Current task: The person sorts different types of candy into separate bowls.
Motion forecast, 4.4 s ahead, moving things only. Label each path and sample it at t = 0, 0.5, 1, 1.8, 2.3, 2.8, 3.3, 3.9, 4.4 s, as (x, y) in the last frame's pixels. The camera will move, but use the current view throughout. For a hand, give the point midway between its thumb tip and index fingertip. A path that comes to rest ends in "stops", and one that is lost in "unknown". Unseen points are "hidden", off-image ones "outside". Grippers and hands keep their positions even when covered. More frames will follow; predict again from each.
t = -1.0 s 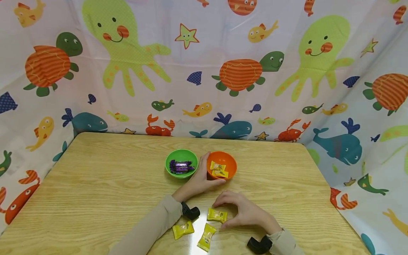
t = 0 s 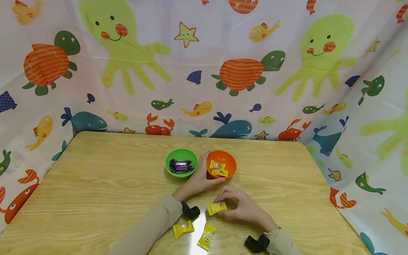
yellow wrapped candy: (217, 208) (220, 180) (217, 160) stops
right hand: (218, 207) (221, 180) (219, 161) (221, 163) (220, 163) (208, 179) (202, 215) (205, 234) (206, 235)

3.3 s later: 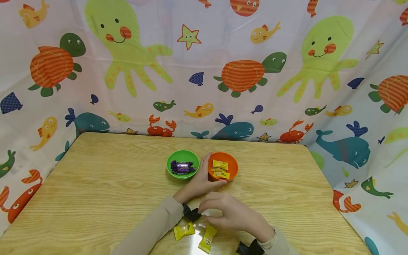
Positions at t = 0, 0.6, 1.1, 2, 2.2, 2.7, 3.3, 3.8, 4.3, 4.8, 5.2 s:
yellow wrapped candy: (208, 239) (208, 239) (207, 239) (211, 225) (214, 202) (222, 164) (219, 170) stops
right hand: (203, 216) (207, 236) (208, 236) (212, 223) (216, 202) (224, 163) (220, 172) (220, 172) (218, 172) (198, 203) (188, 229)

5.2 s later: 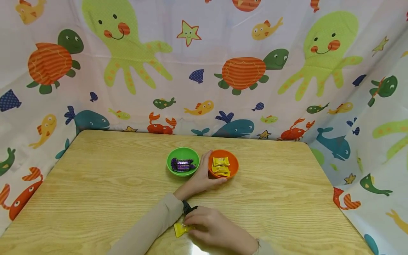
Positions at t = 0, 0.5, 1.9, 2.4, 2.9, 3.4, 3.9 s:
yellow wrapped candy: (182, 228) (183, 233) (186, 240) (204, 195) (219, 159) (219, 163) (219, 163)
right hand: (188, 227) (186, 235) (189, 238) (207, 195) (223, 161) (222, 165) (221, 166)

